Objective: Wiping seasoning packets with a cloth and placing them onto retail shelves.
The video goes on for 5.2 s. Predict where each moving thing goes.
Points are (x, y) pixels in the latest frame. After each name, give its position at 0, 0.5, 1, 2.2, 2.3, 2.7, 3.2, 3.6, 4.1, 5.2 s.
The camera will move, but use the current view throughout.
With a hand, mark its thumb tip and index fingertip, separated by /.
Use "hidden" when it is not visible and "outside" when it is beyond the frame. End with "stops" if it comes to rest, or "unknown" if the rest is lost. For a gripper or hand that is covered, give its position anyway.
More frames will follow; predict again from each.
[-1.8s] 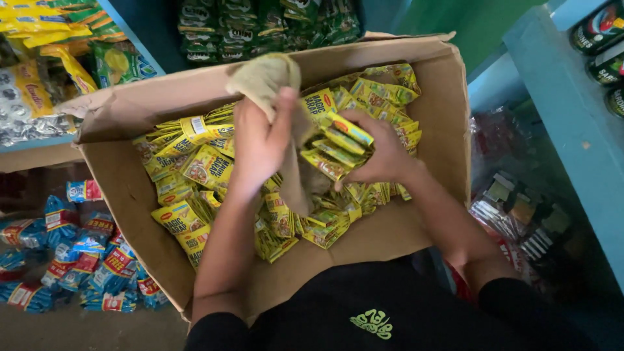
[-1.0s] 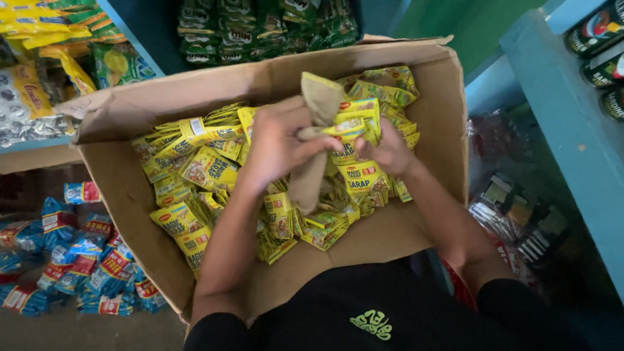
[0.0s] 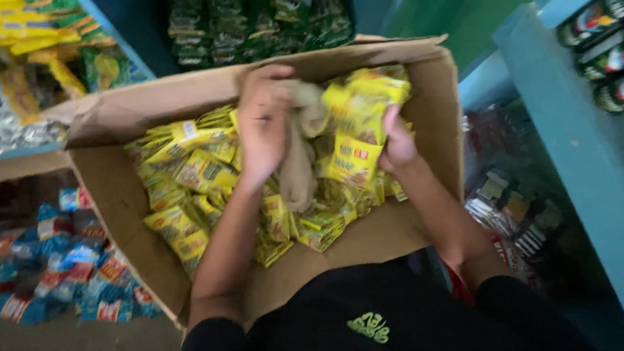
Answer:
beige wiping cloth: (300, 141) (299, 194) (300, 200) (279, 165) (280, 165) (281, 167) (303, 210) (304, 209) (309, 206) (284, 177)
yellow Magic Sarap packet bundle: (359, 127) (388, 96) (385, 95) (390, 102) (391, 102) (395, 101) (394, 107) (387, 103) (382, 101) (329, 188)
left hand: (296, 98)/(305, 97) (346, 140)/(347, 121) (337, 131)/(341, 113) (345, 143)/(343, 131) (346, 145)/(344, 133) (347, 150)/(346, 138) (356, 159)/(356, 122) (359, 151)/(359, 122) (364, 160)/(363, 117) (280, 115)/(294, 124)
right hand: (392, 107)/(355, 103) (427, 90)/(399, 63) (405, 99)/(384, 78) (359, 122)/(391, 82) (362, 120)/(394, 79) (372, 112)/(399, 76) (384, 110)/(394, 73) (365, 120)/(369, 95) (377, 125)/(363, 101) (336, 212)/(314, 202)

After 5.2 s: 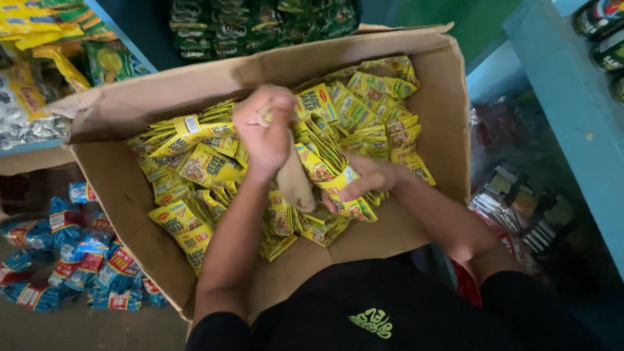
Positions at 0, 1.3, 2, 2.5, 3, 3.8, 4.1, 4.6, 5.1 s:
beige wiping cloth: (291, 166) (313, 155) (370, 144) (372, 158) (369, 157) (312, 154) (305, 137) (328, 158) (295, 142)
yellow Magic Sarap packet bundle: (336, 177) (380, 99) (396, 103) (400, 105) (397, 107) (363, 159) (363, 148) (367, 175) (325, 154)
left hand: (287, 101)/(300, 110) (397, 145)/(347, 84) (399, 186)/(378, 101) (390, 157)/(379, 129) (391, 163)/(383, 121) (353, 155)/(353, 115) (306, 111)/(322, 82) (369, 174)/(365, 111) (316, 115)/(310, 103)
right hand: (343, 202)/(321, 192) (391, 100)/(376, 98) (442, 80)/(398, 67) (453, 95)/(385, 67) (417, 89)/(381, 65) (381, 117)/(336, 110) (402, 99)/(336, 101) (383, 126)/(341, 123) (318, 177)/(320, 129)

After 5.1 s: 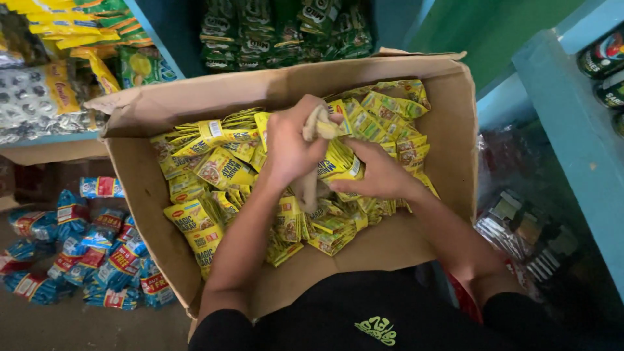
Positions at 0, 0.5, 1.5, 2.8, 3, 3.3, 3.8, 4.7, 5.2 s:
beige wiping cloth: (314, 151) (327, 185) (359, 150) (360, 151) (323, 140) (349, 125) (311, 145) (293, 117) (237, 119)
yellow Magic Sarap packet bundle: (339, 166) (369, 124) (442, 113) (405, 118) (367, 123) (380, 134) (348, 175) (351, 105) (287, 87)
left hand: (336, 129)/(332, 117) (368, 117)/(344, 80) (394, 151)/(374, 113) (397, 157)/(374, 111) (350, 138)/(341, 103) (356, 150)/(349, 96) (310, 113)/(324, 109) (327, 121)/(298, 96) (247, 88)/(223, 75)
right hand: (331, 187)/(336, 143) (368, 139)/(362, 119) (444, 109)/(432, 79) (431, 112)/(414, 97) (393, 116)/(389, 102) (402, 127)/(391, 114) (359, 162)/(346, 169) (408, 111)/(387, 90) (330, 54)/(324, 45)

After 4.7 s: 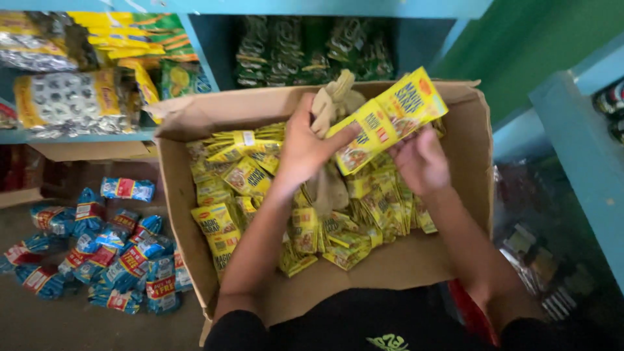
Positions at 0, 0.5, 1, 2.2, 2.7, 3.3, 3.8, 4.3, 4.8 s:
beige wiping cloth: (331, 127) (279, 125) (227, 111) (180, 93) (187, 57) (214, 71) (228, 68) (299, 128) (292, 142)
yellow Magic Sarap packet bundle: (385, 121) (326, 99) outside outside stops
yellow Magic Sarap packet bundle: (295, 135) (295, 135) (295, 135) (295, 135) (295, 135) (302, 118) (309, 84) (314, 114) (318, 148)
left hand: (363, 133)/(337, 109) (292, 98)/(272, 85) (209, 72)/(205, 61) (175, 81)/(139, 55) (161, 33)/(169, 29) (195, 24)/(188, 27) (241, 95)/(235, 97) (308, 112)/(305, 100) (286, 102)/(281, 86)
right hand: (435, 131)/(415, 111) (367, 75)/(361, 67) outside outside (329, 77)/(329, 78) (311, 136)/(306, 111) (331, 81)/(319, 74) (303, 97)/(290, 96) (312, 121)/(302, 112)

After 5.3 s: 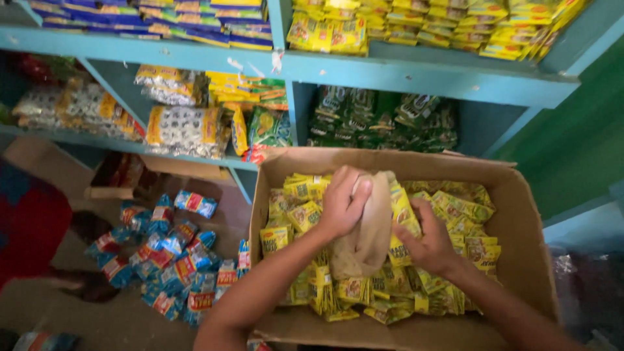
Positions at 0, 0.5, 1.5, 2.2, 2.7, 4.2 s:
beige wiping cloth: (369, 229) (366, 235) (398, 234) (399, 239) (370, 235) (303, 175)
yellow Magic Sarap packet bundle: (402, 222) (394, 228) (462, 194) (420, 216) (428, 215) (335, 36)
left hand: (369, 182)/(364, 184) (375, 188)/(369, 196) (399, 219)/(408, 204) (403, 198)/(405, 193) (389, 208)/(397, 199) (312, 162)/(284, 143)
right hand: (394, 223)/(399, 206) (391, 230)/(393, 208) (486, 185)/(465, 170) (430, 217)/(424, 233) (458, 203)/(433, 220) (440, 199)/(457, 212)

